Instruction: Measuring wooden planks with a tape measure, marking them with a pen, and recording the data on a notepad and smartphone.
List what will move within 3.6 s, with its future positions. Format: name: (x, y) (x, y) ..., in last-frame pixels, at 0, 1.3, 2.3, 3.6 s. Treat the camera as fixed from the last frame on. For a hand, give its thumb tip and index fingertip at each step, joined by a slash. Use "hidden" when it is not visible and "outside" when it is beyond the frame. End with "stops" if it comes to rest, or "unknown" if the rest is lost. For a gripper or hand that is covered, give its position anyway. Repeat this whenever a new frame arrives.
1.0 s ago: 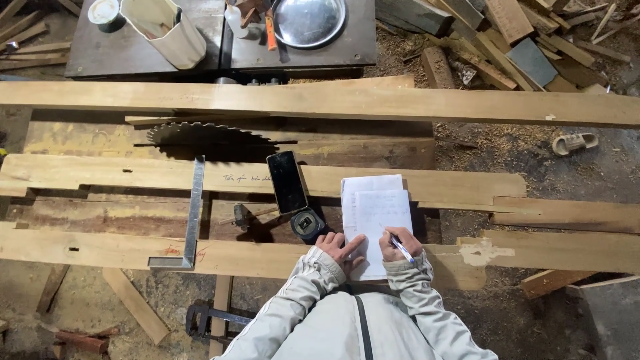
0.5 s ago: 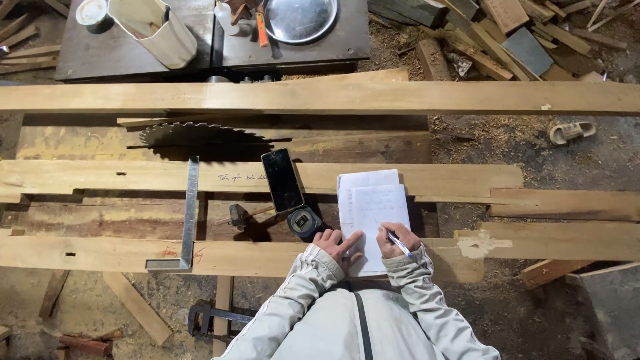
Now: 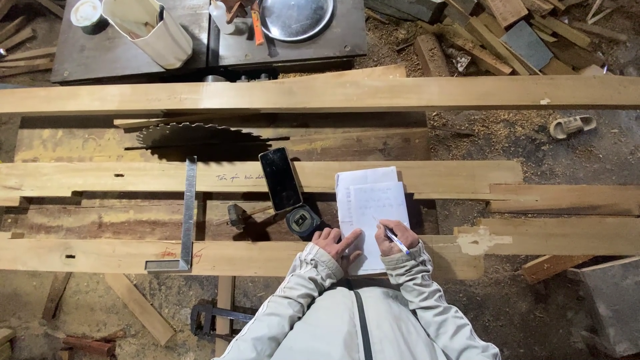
blue and white pen: (397, 242) (396, 240) (397, 241) (408, 235)
right hand: (379, 224)/(379, 223) (381, 222)/(380, 222) (385, 223)/(383, 223) (404, 221)/(397, 212)

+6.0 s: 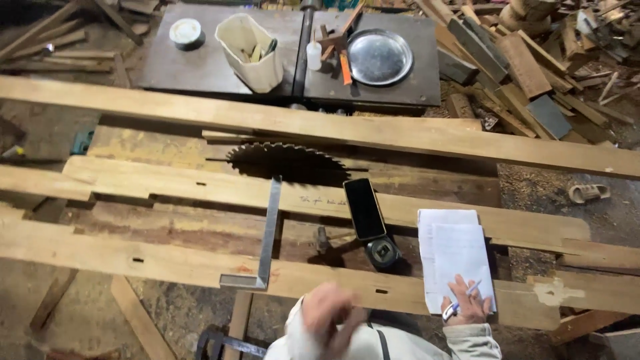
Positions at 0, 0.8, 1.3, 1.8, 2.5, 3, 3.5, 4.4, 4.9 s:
blue and white pen: (459, 302) hidden hidden (476, 264) (482, 263) (478, 265) (476, 265) (566, 333) (530, 276)
white paper notepad: (455, 260) (455, 260) (455, 260) (455, 260) (455, 254) (464, 251) (473, 250) (565, 268) (539, 213)
black smartphone: (364, 209) (364, 209) (364, 209) (364, 209) (364, 209) (365, 193) (377, 192) (437, 127) (432, 129)
left hand: (363, 308)/(356, 306) (333, 262)/(331, 250) (336, 265)/(329, 231) (326, 253)/(322, 220) (332, 255)/(323, 220) (394, 217)/(374, 184) (396, 211)/(379, 178) (436, 152)/(439, 122) (468, 236)/(465, 211)

